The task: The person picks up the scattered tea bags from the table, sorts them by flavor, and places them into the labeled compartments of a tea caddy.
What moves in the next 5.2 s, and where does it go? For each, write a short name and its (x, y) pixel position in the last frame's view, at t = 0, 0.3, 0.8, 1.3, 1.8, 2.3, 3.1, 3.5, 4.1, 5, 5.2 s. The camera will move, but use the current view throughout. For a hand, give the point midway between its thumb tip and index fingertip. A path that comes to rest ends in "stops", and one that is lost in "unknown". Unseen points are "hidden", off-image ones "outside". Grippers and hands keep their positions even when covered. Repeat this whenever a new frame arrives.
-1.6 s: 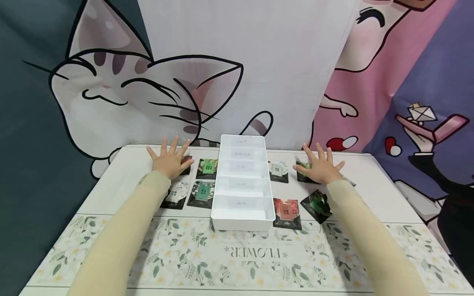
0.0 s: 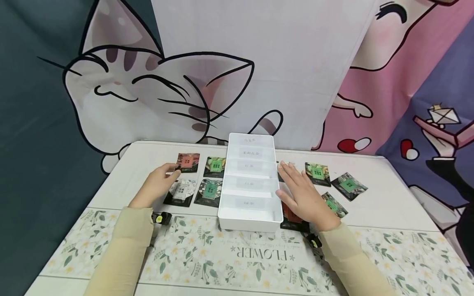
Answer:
white tea bag packet: (181, 192) (181, 192) (183, 193) (183, 192) (181, 188) (183, 182) (193, 171) (206, 171) (235, 171) (239, 180) (238, 179)
left hand: (177, 168) (176, 173) (178, 180) (179, 180) (175, 174) (175, 169) (180, 160) (193, 157) (220, 158) (230, 168) (230, 169)

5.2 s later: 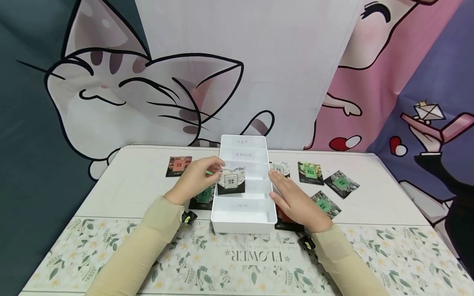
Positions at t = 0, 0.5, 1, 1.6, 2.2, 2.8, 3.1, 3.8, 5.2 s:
dark green tea bag packet: (204, 196) (204, 196) (204, 196) (204, 196) (204, 196) (204, 196) (203, 194) (205, 192) (201, 182)
left hand: (222, 171) (226, 177) (222, 176) (198, 163) (192, 177) (197, 180) (197, 179) (197, 179) (190, 173)

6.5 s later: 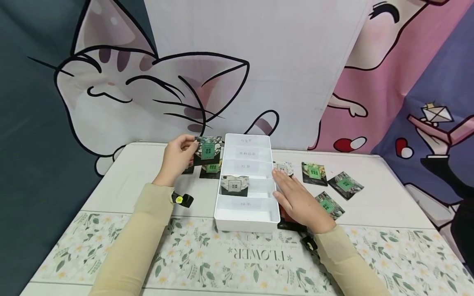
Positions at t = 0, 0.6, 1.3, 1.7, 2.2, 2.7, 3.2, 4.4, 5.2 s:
dark green tea bag packet: (207, 150) (223, 139) (238, 144) (237, 147) (237, 154) hidden hidden hidden hidden
left hand: (196, 140) (210, 132) (225, 135) (226, 141) (225, 143) (213, 141) (203, 145) (176, 156) (173, 157)

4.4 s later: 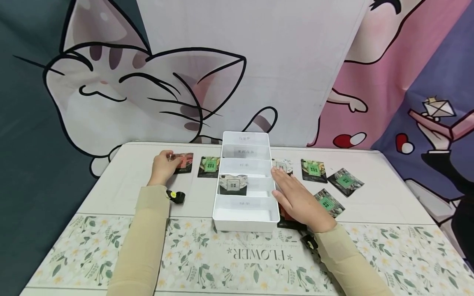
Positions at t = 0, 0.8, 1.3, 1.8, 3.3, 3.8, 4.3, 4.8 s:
red tea bag packet: (181, 163) (181, 162) (180, 160) (181, 157) (209, 147) (220, 149) (230, 153) (232, 156)
left hand: (173, 155) (170, 157) (168, 152) (171, 151) (198, 141) (208, 144) (219, 148) (222, 152)

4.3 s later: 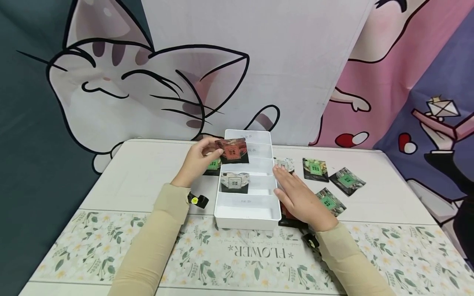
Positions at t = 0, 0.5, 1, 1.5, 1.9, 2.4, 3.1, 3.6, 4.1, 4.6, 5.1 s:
red tea bag packet: (233, 151) (234, 155) (236, 161) stops
light green tea bag packet: (213, 165) (213, 165) (213, 165) (213, 165) (213, 165) (213, 165) (211, 162) (211, 163) (210, 159) (208, 153) (207, 147)
left hand: (221, 146) (224, 150) (225, 154) (217, 151) (202, 150) (201, 154) (200, 154) (201, 156) (199, 155) (197, 149) (195, 144)

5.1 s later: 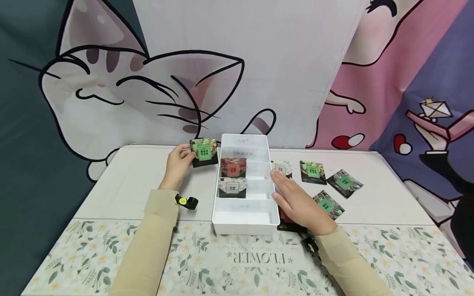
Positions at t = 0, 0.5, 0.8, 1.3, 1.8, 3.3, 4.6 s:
light green tea bag packet: (204, 152) (210, 138) (219, 130) (230, 131) (231, 133) (236, 144) (236, 144)
left hand: (192, 149) (198, 136) (207, 129) (219, 131) (221, 134) (210, 153) (218, 179)

